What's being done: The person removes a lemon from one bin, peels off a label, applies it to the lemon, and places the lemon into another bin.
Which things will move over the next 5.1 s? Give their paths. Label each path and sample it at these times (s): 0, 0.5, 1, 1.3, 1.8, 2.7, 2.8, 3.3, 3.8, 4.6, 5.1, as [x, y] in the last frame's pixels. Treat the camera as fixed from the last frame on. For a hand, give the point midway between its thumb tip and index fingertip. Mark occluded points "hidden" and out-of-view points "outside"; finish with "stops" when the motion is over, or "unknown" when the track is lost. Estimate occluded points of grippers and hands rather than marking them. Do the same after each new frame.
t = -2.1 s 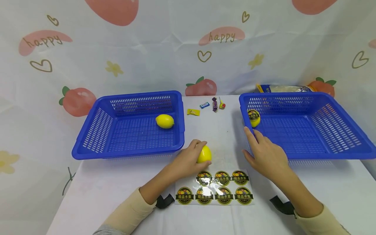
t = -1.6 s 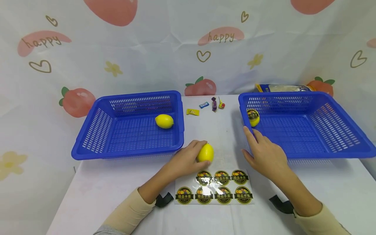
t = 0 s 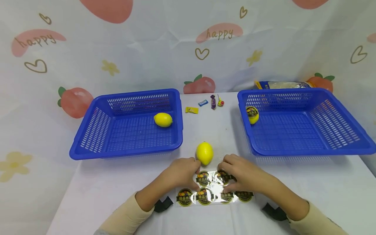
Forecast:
round black and gold label: [203, 178] [203, 178] [204, 178] [206, 176] [207, 162] [206, 157] [205, 156] [206, 152] [207, 153] stops
left hand: [196, 185] [197, 185] [201, 182] [203, 178] [200, 163] [201, 159] [200, 158] [200, 154] stops
right hand: [219, 184] [219, 185] [219, 185] [219, 185] [218, 178] [200, 156] [201, 155] [207, 157] [205, 159] stops

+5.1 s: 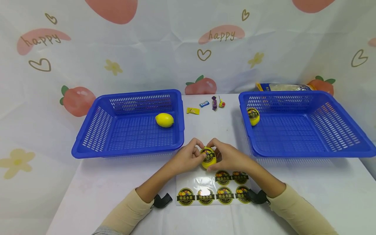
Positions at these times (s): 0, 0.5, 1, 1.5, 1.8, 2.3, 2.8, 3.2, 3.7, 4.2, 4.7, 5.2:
yellow lemon: [209, 159] [210, 160] [210, 160] [210, 160] [210, 159] [209, 158] [210, 158] [210, 152] [210, 149] [222, 144] [251, 121] [270, 109]
round black and gold label: [208, 155] [208, 154] [208, 153] [208, 154] [208, 153] [208, 153] [209, 152] [207, 145] [208, 142] [221, 140] [252, 117] [272, 105]
left hand: [203, 153] [202, 154] [202, 155] [204, 157] [205, 157] [204, 155] [203, 156] [204, 152] [206, 154] [201, 145] [184, 134] [183, 133]
right hand: [205, 161] [203, 157] [203, 153] [204, 153] [205, 151] [210, 150] [212, 151] [210, 141] [207, 143] [218, 145] [248, 121] [268, 108]

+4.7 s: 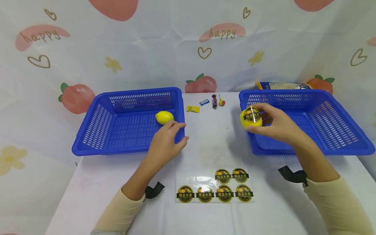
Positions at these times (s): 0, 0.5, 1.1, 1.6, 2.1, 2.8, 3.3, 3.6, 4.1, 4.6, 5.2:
yellow lemon: [251, 119] [270, 108] [271, 117] [269, 115] stops
round black and gold label: [252, 116] [272, 104] [272, 114] [270, 112] [266, 110] stops
left hand: [184, 132] [183, 131] [183, 130] [183, 130] [183, 130] [184, 130] [171, 121] [165, 116] [163, 120] [165, 122] [173, 119]
right hand: [248, 119] [268, 106] [270, 115] [270, 113] [270, 111] [262, 116] [246, 130] stops

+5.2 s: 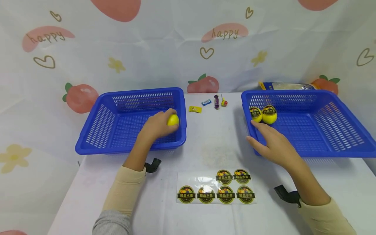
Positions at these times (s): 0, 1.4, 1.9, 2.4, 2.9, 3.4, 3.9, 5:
yellow lemon: [172, 121] [183, 122] [200, 131] [209, 147] stops
left hand: [175, 120] [187, 119] [204, 130] [210, 142] [213, 146] [211, 148] [210, 149] [217, 184]

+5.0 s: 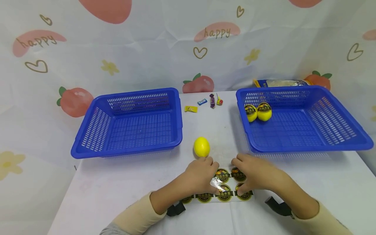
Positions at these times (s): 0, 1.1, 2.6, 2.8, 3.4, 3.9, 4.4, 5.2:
round black and gold label: [222, 176] [223, 181] [214, 153] [210, 148] [207, 144] stops
left hand: [214, 183] [220, 177] [214, 150] [210, 144] [204, 139] stops
right hand: [234, 182] [232, 183] [231, 179] [223, 165] [207, 147] stops

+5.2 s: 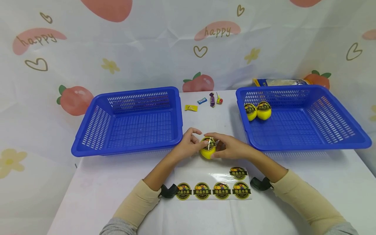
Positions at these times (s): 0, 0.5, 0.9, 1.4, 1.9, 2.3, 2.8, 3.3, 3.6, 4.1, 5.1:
yellow lemon: [208, 148] [208, 148] [209, 148] [208, 148] [209, 148] [208, 148] [208, 148] [207, 148] [207, 147] [208, 147] [217, 139]
round black and gold label: [209, 144] [208, 143] [209, 143] [207, 142] [208, 143] [207, 143] [207, 143] [207, 143] [208, 143] [207, 143] [218, 136]
left hand: [203, 138] [203, 142] [204, 142] [204, 143] [204, 143] [203, 143] [203, 143] [202, 145] [202, 146] [202, 144] [184, 128]
right hand: [206, 147] [206, 146] [205, 142] [203, 139] [206, 139] [206, 138] [207, 138] [209, 138] [210, 140] [205, 148] [214, 140]

